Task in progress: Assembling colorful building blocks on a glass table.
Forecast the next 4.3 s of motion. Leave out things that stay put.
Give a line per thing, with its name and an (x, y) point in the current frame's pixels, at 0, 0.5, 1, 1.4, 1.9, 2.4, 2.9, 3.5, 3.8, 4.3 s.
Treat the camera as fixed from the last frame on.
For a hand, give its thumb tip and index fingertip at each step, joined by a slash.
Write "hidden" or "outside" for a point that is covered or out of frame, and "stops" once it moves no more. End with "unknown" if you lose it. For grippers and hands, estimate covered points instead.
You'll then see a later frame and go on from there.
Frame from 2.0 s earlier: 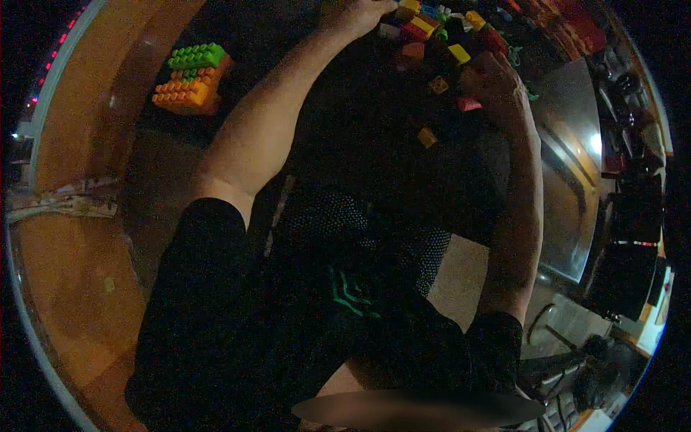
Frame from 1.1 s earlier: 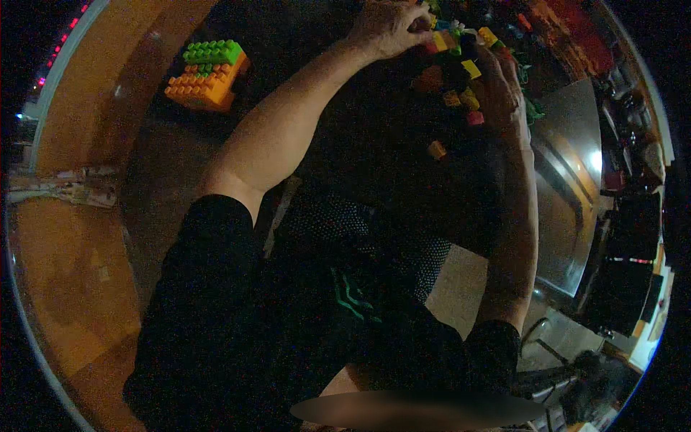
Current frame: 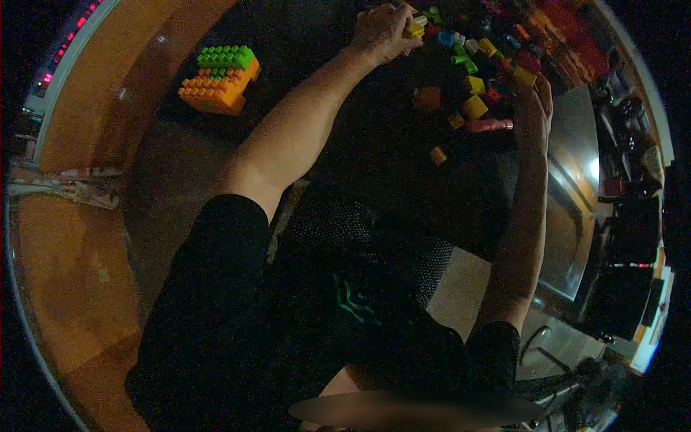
yellow and white block assembly: (415, 27) (417, 11) (399, 3) (402, 6) (416, 9) (465, 50) (464, 52) (481, 49) hidden hidden
red block: (528, 63) (519, 68) hidden hidden hidden hidden (544, 104) stops
yellow studded block: (524, 77) (516, 83) hidden hidden hidden (549, 114) stops
left hand: (415, 37)/(407, 12) outside (410, 1)/(412, 2) (414, 8)/(401, 1) (428, 20)/(406, 4) (471, 75)/(464, 48) (471, 74)/(469, 53) (461, 46)/(448, 35) (463, 58)/(455, 30) (439, 63)/(431, 30)
right hand: (524, 84)/(524, 71) (529, 85)/(519, 77) (548, 120)/(556, 112) (496, 55)/(495, 40) (470, 32)/(474, 29) (495, 68)/(501, 52) (475, 72)/(479, 49) (470, 58)/(493, 45) unknown

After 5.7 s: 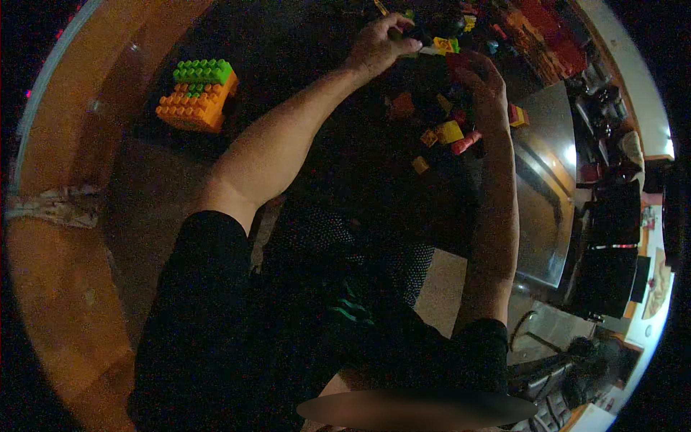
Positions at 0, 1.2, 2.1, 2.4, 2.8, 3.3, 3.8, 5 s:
red block: (512, 113) (512, 113) (512, 113) (512, 113) (504, 103) (461, 87) (472, 86) (438, 75)
yellow studded block: (519, 117) (519, 117) (519, 117) (519, 117) (511, 110) (467, 92) (477, 95) (470, 93)
small white block: hidden hidden (374, 75) (388, 68) hidden hidden hidden hidden
left hand: (415, 44)/(408, 32) (438, 53)/(436, 48) (392, 47)/(396, 44) (414, 41)/(417, 39) (411, 54)/(412, 49) (458, 99)/(455, 66) (454, 92)/(447, 72) (439, 82)/(435, 53)
right hand: (460, 69)/(462, 52) (460, 61)/(466, 44) (554, 44)/(550, 37) (526, 115)/(531, 103) (500, 109)/(512, 102) (453, 94)/(465, 73) (445, 98)/(458, 72) (454, 88)/(452, 73)

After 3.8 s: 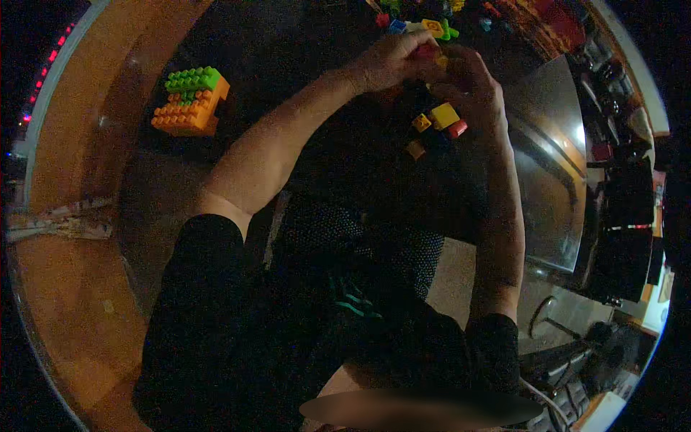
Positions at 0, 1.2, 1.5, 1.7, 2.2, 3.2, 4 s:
red block: (425, 51) (399, 48) (408, 34) (429, 47) (447, 47) hidden hidden
left hand: (443, 72)/(436, 53) (429, 64)/(422, 34) (434, 56)/(424, 31) (446, 69)/(440, 44) (451, 70)/(446, 55) (401, 25)/(389, 19) outside
right hand: (437, 79)/(448, 52) (444, 68)/(442, 53) (438, 72)/(446, 56) (434, 71)/(445, 57) (441, 75)/(457, 59) outside (449, 96)/(458, 67)

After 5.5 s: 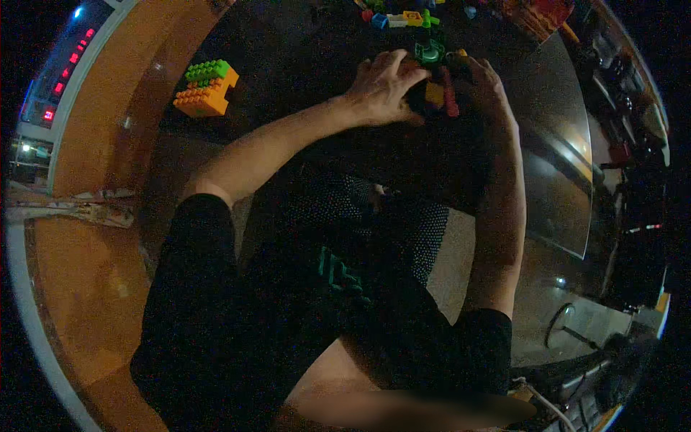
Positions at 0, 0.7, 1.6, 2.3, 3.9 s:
orange wedge block: hidden (386, 40) (406, 66) (408, 65) hidden
blue-gray curved piece: hidden (487, 58) (447, 61) (433, 46) hidden
left hand: (407, 111)/(426, 70) (389, 16)/(397, 16) (427, 40)/(432, 40) (420, 50)/(413, 34) (427, 3)/outside
right hand: (461, 86)/(460, 57) (484, 58)/(491, 46) (449, 64)/(453, 45) (427, 69)/(437, 45) (509, 90)/(517, 61)

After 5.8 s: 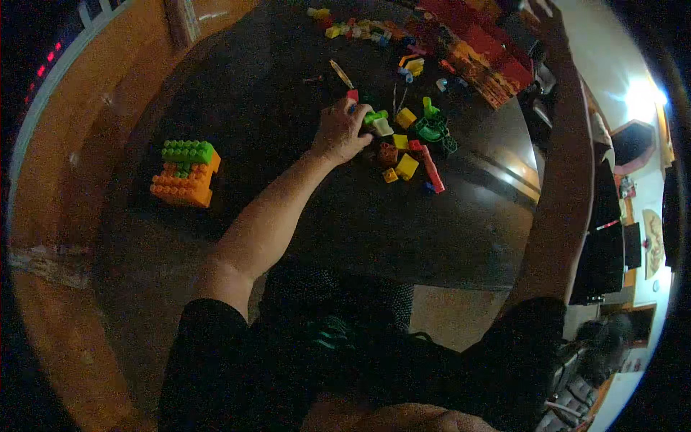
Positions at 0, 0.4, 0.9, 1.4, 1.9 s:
blue, white, yellow and green block assembly: (377, 122) (360, 123) (349, 123) stops
dark green wheeled toy: (433, 130) (433, 130) (377, 141) (379, 132) hidden
left hand: (352, 136)/(353, 111) (348, 135)/(346, 111) (333, 128)/(336, 109) (341, 122)/(343, 105) (340, 119)/(343, 104)
right hand: (501, 16)/outside (432, 93)/(422, 77) (383, 147)/(377, 113) (397, 137)/(399, 114) (371, 141)/(370, 123)

